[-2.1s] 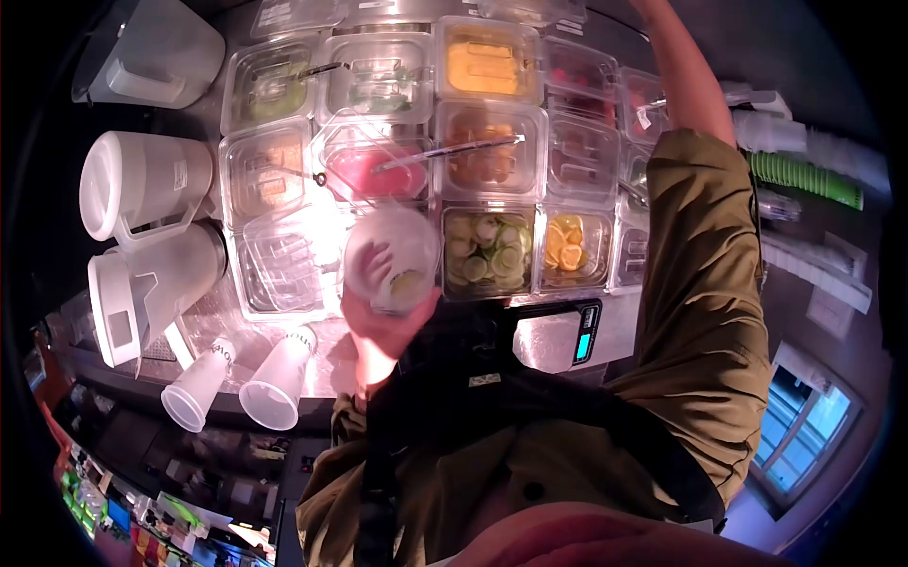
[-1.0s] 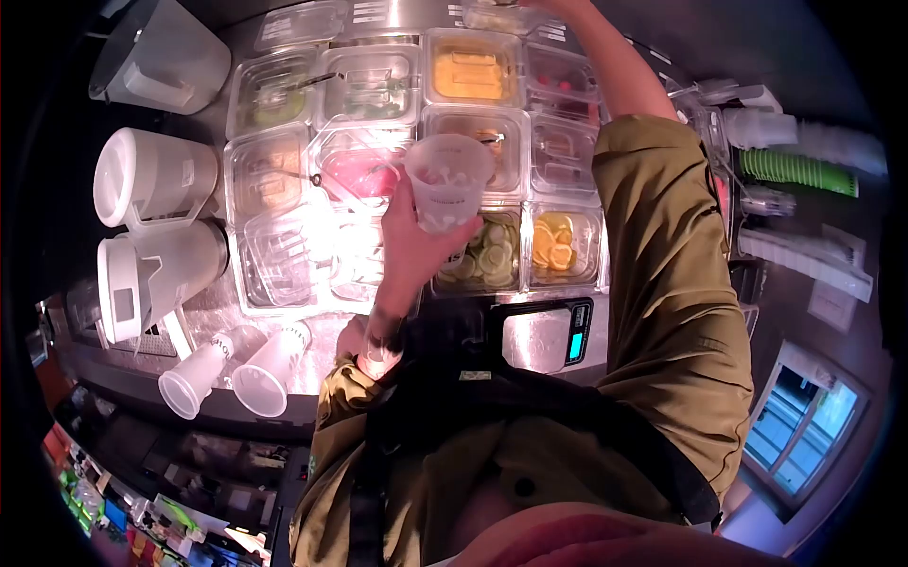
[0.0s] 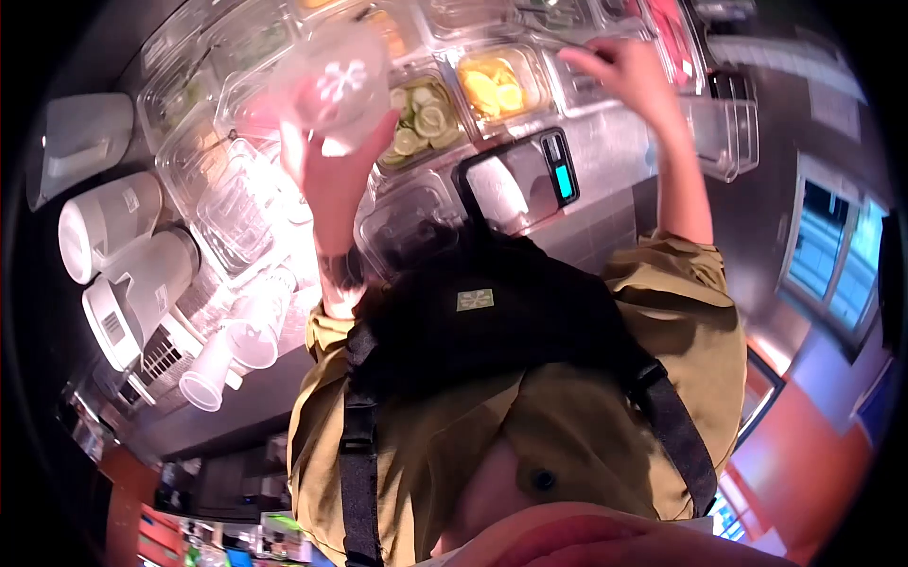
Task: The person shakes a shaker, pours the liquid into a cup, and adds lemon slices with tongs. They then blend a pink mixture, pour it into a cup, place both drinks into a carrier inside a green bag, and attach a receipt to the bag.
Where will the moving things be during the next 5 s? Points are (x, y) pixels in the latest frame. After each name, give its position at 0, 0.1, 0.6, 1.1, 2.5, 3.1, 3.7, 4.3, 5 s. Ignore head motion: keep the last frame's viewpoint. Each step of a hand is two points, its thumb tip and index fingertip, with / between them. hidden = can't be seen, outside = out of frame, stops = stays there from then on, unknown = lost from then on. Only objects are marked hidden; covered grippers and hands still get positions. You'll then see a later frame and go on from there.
clear plastic drink cup: (335, 85) (358, 133) (444, 165) (481, 145) (498, 110) (467, 124) (477, 157) (447, 131) (487, 114)
metal tongs: (556, 44) (541, 90) (538, 77) (536, 95) (596, 84) (563, 81) (569, 82) (528, 87) (597, 115)
left hand: (399, 117)/(324, 79) (411, 165)/(344, 122) (468, 197)/(424, 157) (497, 175)/(451, 131) (506, 142)/(474, 96) (479, 159)/(444, 114) (490, 160)/(451, 119) (474, 158)/(422, 116) (504, 153)/(462, 102)
right hand: (561, 56)/(582, 55) (546, 98)/(573, 95) (550, 83)/(567, 87) (548, 102)/(570, 94) (616, 105)/(619, 103) (581, 87)/(595, 94) (586, 96)/(600, 91) (542, 95)/(556, 92) (625, 129)/(628, 112)

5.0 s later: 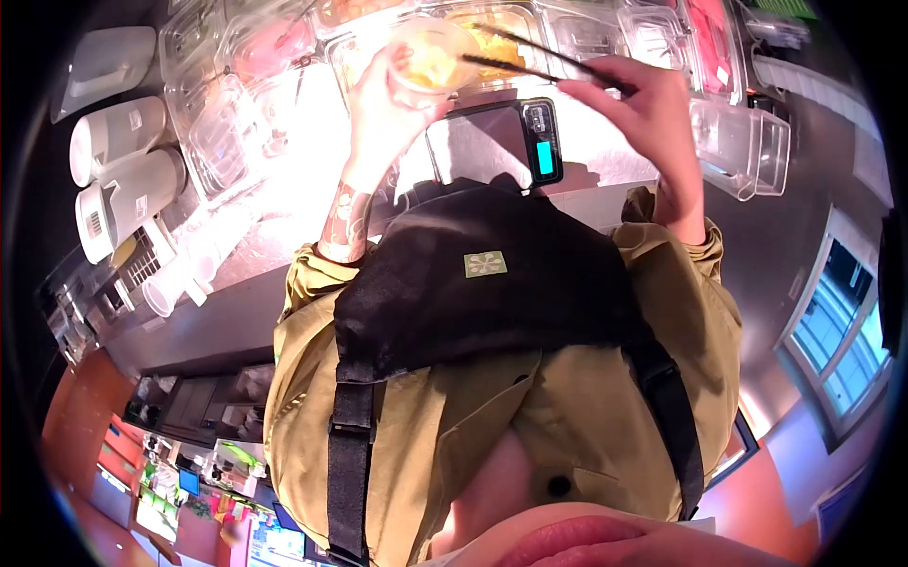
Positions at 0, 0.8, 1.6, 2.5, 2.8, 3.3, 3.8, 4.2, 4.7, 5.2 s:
clear plastic drink cup: (428, 60) (357, 364) (177, 389) (91, 339) stops
clear shaker body: hidden (130, 318) (98, 275) (78, 356) (81, 348) (89, 342) (89, 342) (88, 343) (89, 348) (90, 340)
metal ice scoop: hidden hidden hidden hidden hidden (114, 297) (126, 255) (89, 298) (110, 269) (132, 245)
left hand: (447, 103)/(404, 47) (378, 346)/(355, 359) (183, 381)/(178, 383) (99, 335)/(96, 343) (99, 327)/(95, 326) (101, 315)/(100, 318) stops
right hand: (577, 80)/(594, 68) (331, 261)/(327, 260) (114, 261)/(110, 234) (92, 340)/(84, 327) (98, 330)/(94, 320) (114, 299)/(117, 299) (129, 259)/(131, 254) (90, 304)/(90, 298) (71, 337)/(69, 333) (134, 245)/(136, 241)

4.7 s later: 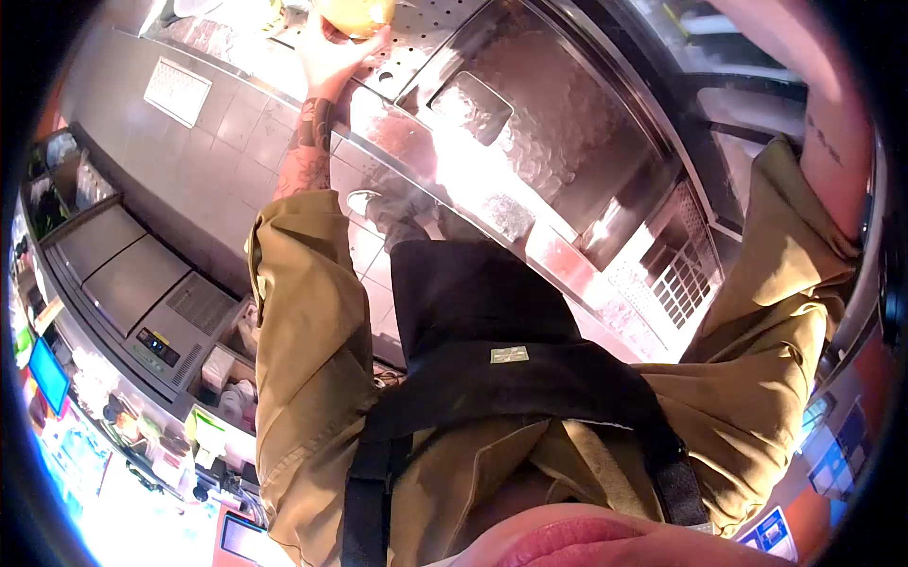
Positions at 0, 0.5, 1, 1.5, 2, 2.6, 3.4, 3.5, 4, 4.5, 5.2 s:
clear shaker body: (355, 16) (364, 15) (358, 20) (358, 20) (359, 17) (358, 22) outside outside outside outside outside
metal ice scoop: (545, 86) (519, 96) (565, 88) (550, 99) (540, 107) (569, 97) (572, 24) (537, 92) hidden hidden hidden
left hand: (390, 25)/(354, 0) (383, 29)/(349, 9) (385, 27)/(351, 6) (384, 30)/(346, 6) (385, 28)/(349, 5) (380, 30)/(348, 4) (308, 86)/(275, 68) (215, 93)/(207, 89) outside unknown
right hand: outside (538, 113)/(541, 114) (597, 133)/(609, 127) outside/(679, 17) (553, 122)/(566, 120) (595, 138)/(605, 137) (629, 88)/(647, 97) (558, 127)/(570, 144) (479, 109)/(467, 120) (325, 18)/outside (334, 15)/(409, 12)

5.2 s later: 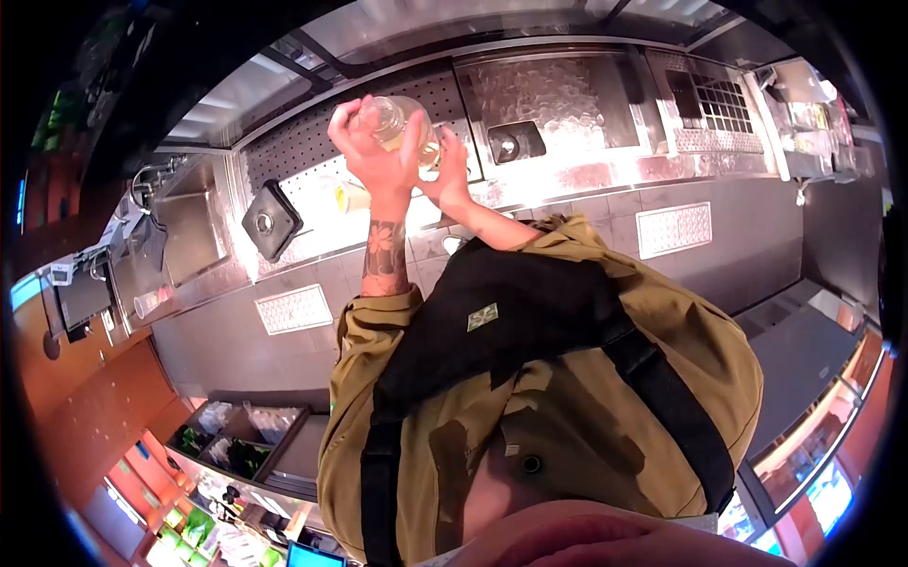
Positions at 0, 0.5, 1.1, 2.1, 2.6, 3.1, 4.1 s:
clear shaker body: (411, 136) (402, 160) (367, 177) (363, 230) (358, 244) (342, 253) (341, 216)
clear domed shaker lid: (383, 120) (488, 251) (472, 244) (444, 340) (447, 358) (442, 353) (415, 275)
left hand: (426, 114)/(369, 98) (510, 215)/(517, 220) (493, 247)/(499, 228) (437, 199)/(437, 169) (461, 314)/(468, 317) (477, 338)/(466, 363) (439, 281)/(432, 278)
right hand: (411, 167)/(437, 132) (440, 109)/(385, 127) (431, 100)/(346, 133) (406, 129)/(327, 163) (413, 100)/(336, 127) (406, 127)/(342, 152) (428, 170)/(381, 176)

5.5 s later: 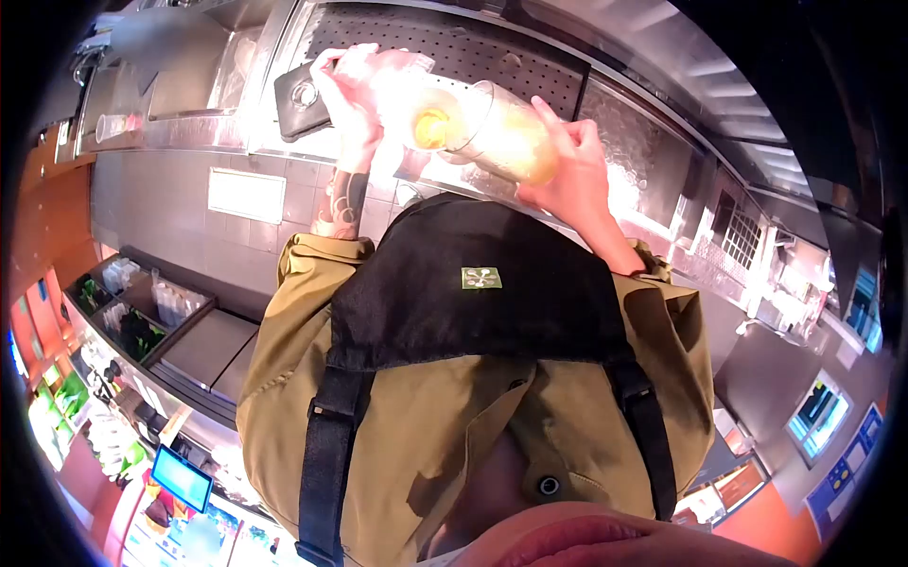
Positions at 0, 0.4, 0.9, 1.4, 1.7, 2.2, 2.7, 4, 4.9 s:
clear plastic drink cup: (433, 122) (433, 122) (433, 122) (433, 122) (433, 122) (433, 122) (433, 122) (422, 130) (160, 161)
clear shaker body: (504, 135) (492, 133) (503, 134) (517, 136) (526, 137) (529, 135) (504, 114) hidden hidden
clear domed shaker lid: (389, 79) (399, 81) (401, 80) (396, 80) (394, 78) (390, 77) (372, 71) (205, 55) hidden
left hand: (313, 73)/(346, 49) (327, 70)/(358, 52) (328, 70)/(362, 52) (326, 70)/(359, 50) (320, 69)/(354, 50) (323, 70)/(353, 54) (309, 66)/(338, 52) (218, 58)/(190, 38) (167, 174)/(147, 173)
right hand: (530, 184)/(532, 104) (546, 175)/(523, 99) (548, 174)/(524, 98) (560, 167)/(521, 95) (562, 167)/(519, 95) (571, 157)/(510, 89) (533, 137)/(493, 70) (429, 150)/(401, 91) (150, 164)/(122, 177)

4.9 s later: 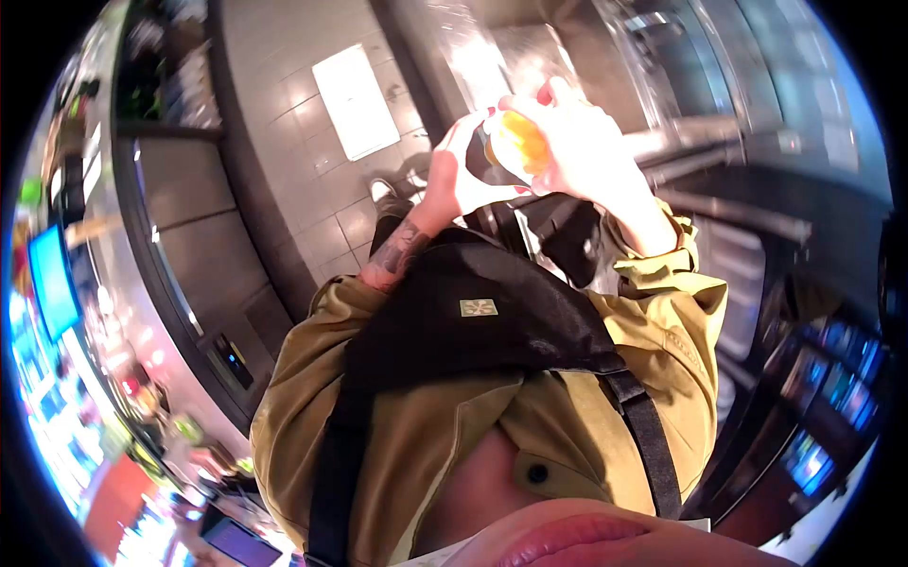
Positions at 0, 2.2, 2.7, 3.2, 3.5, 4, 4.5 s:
right hand: (546, 172)/(509, 103) outside unknown

